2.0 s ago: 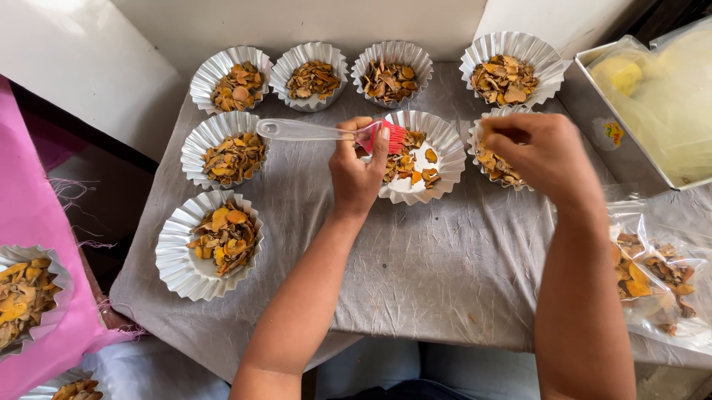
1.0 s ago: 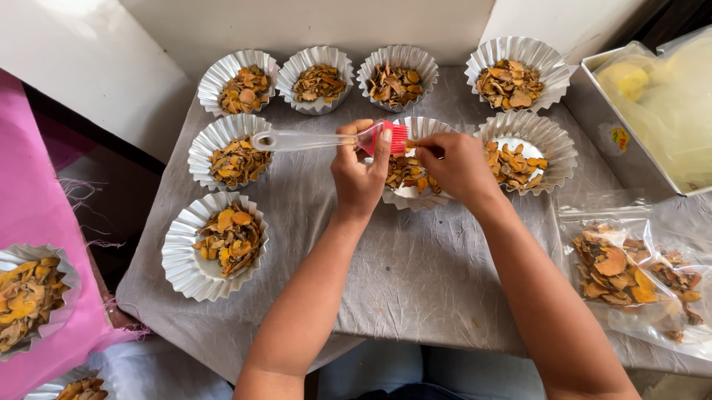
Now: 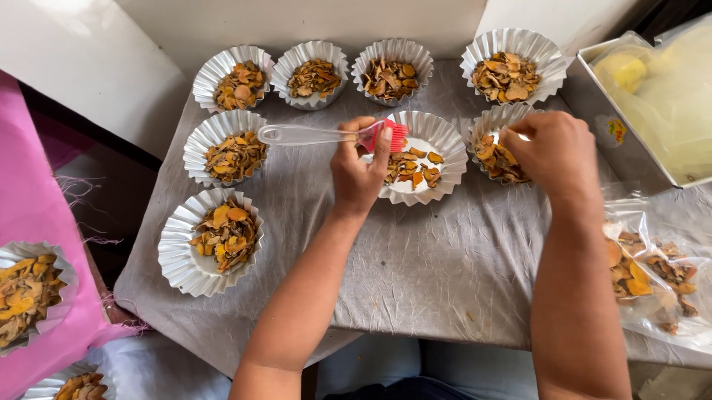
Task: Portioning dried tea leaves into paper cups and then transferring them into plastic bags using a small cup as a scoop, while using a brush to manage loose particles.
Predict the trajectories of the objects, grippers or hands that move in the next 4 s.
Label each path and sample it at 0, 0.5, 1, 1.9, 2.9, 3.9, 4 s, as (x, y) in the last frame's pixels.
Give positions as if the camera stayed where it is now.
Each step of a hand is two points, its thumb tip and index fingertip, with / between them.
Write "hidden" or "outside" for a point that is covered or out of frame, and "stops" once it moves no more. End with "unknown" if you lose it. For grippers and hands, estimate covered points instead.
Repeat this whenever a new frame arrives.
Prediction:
right hand: (501, 135)/(505, 131) (391, 178)/(395, 162) (410, 153)/(408, 143) (410, 182)/(411, 165) (490, 137)/(486, 129) (420, 141)/(416, 131) (422, 139)/(418, 130)

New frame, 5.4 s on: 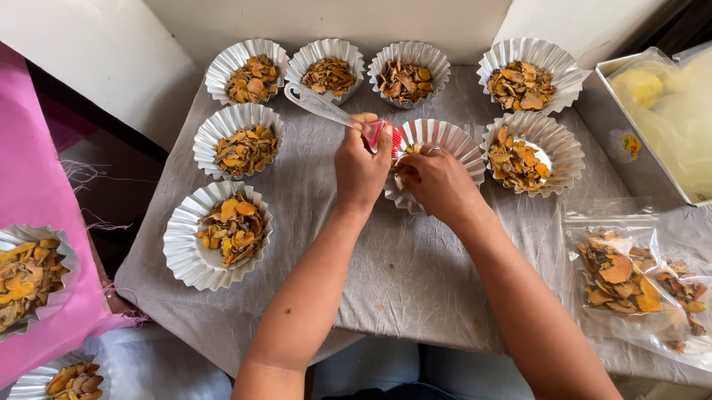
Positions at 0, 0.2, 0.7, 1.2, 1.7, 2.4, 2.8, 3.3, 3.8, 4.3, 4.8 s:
red silicone brush with clear handle: (343, 117) (341, 121) (342, 133) (345, 126) (339, 120) (337, 119) (335, 124) (395, 129) (398, 119) (327, 119) (328, 115)
left hand: (385, 128)/(372, 119) (387, 126)/(373, 117) (407, 135)/(390, 126) (399, 133)/(385, 122) (390, 127)/(375, 121) (388, 126)/(371, 117) (392, 126)/(375, 117) (441, 165)/(436, 153) (413, 158)/(410, 153) (375, 127)/(362, 123) (374, 125)/(361, 119)
right hand: (403, 179)/(404, 165) (421, 168)/(420, 156) (436, 151)/(438, 137) (526, 142)/(521, 127) (423, 184)/(422, 167) (414, 189)/(418, 176) (428, 160)/(427, 154) (504, 130)/(505, 118) (528, 145)/(523, 142) (387, 188)/(404, 157) (403, 179)/(404, 175)

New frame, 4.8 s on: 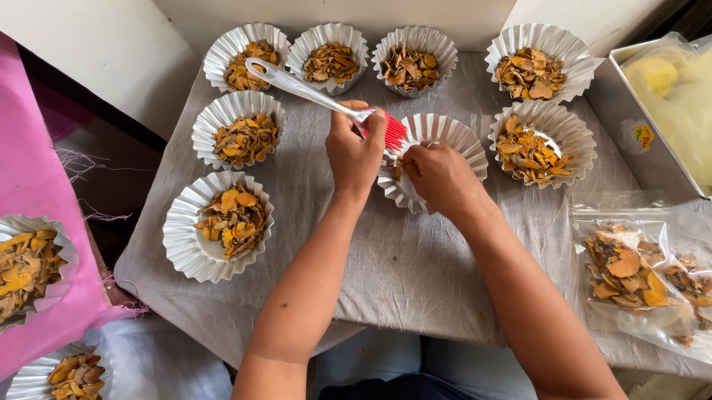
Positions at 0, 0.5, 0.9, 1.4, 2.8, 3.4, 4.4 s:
red silicone brush with clear handle: (330, 103) (336, 103) (399, 111) (342, 107) (334, 103) (341, 106) (319, 108)
left hand: (378, 114)/(364, 108) (392, 115)/(382, 110) (428, 146)/(423, 139) (390, 116)/(374, 111) (389, 114)/(374, 108) (389, 117)/(373, 112) (374, 108)/(368, 102)
right hand: (407, 170)/(407, 166) (453, 140)/(457, 130) (532, 131)/(521, 129) (399, 180)/(407, 156) (434, 164)/(434, 147) (403, 173)/(406, 169) (499, 128)/(499, 126)

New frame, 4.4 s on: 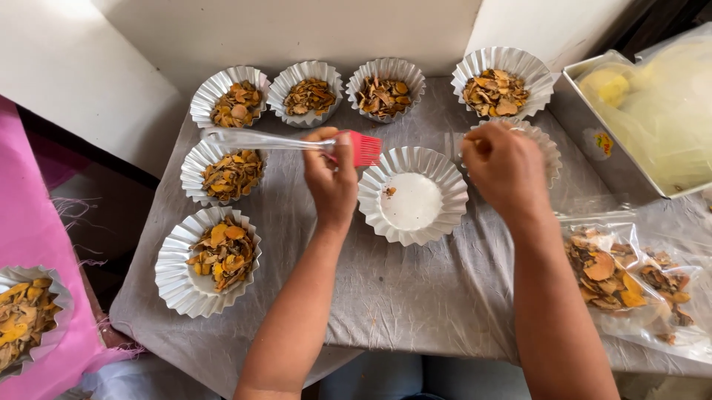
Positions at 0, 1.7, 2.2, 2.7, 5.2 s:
red silicone brush with clear handle: (295, 143) (340, 86) (333, 89) (325, 96) (325, 96)
fluted silver cup of dried slices: (208, 261) (208, 261) (208, 261) (206, 256) (313, 170)
filled zip bag of dried slices: (625, 273) hidden hidden hidden outside
left hand: (347, 139)/(341, 134) (344, 94)/(313, 68) (323, 91)/(302, 71) (216, 311)/(232, 299) unknown

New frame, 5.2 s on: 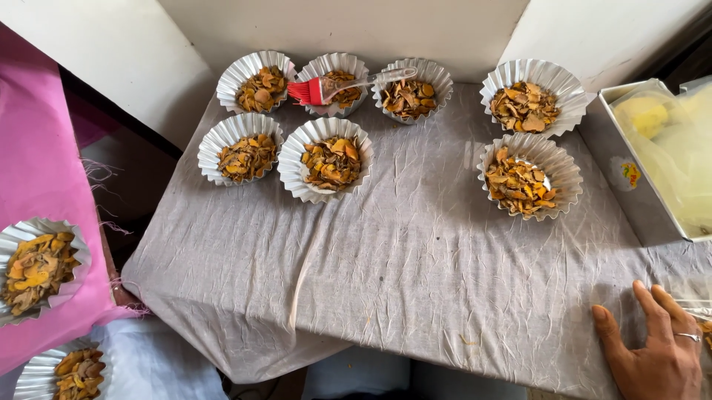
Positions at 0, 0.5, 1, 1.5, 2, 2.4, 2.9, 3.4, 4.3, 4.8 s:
fluted silver cup of dried slices: (67, 373) (67, 373) (246, 272) (423, 169) (419, 165) stops
clear plastic zip bag: hidden hidden hidden hidden hidden hidden (586, 224) (504, 253) (519, 256) (613, 214)
right hand: (600, 311)/(641, 285) (596, 317)/(635, 287) (593, 316)/(634, 284) (595, 317)/(633, 285) (695, 238)/outside unknown

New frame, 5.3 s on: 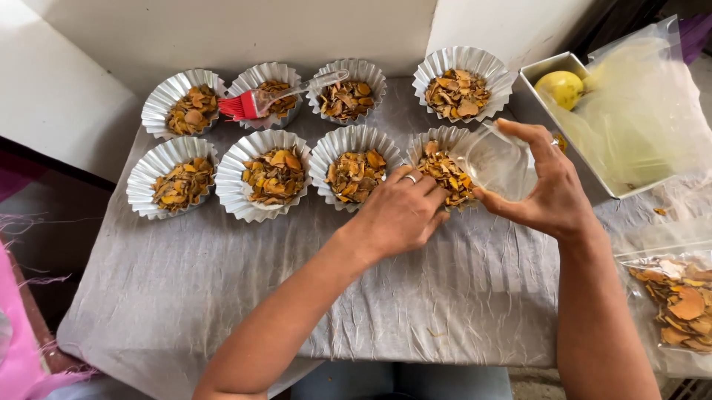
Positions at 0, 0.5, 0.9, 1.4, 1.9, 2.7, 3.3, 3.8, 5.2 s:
handful of dried orange slices: hidden hidden hidden hidden hidden (464, 181) (452, 142) (442, 110) (496, 148)
left hand: (446, 216)/(442, 199) (433, 183)/(454, 171) (432, 172)/(444, 168) (461, 164)/(478, 141) (477, 159)/(477, 138) (453, 197)/(456, 170) (454, 155)/(459, 137) (454, 132)/(457, 104) (485, 106)/(526, 97)
right hand: (481, 194)/(506, 125) (484, 198)/(509, 132) (481, 199)/(510, 131) (469, 200)/(504, 123) (463, 199)/(499, 123) (479, 191)/(516, 122) (481, 191)/(518, 122) (476, 180)/(525, 115) (471, 169)/(526, 111)

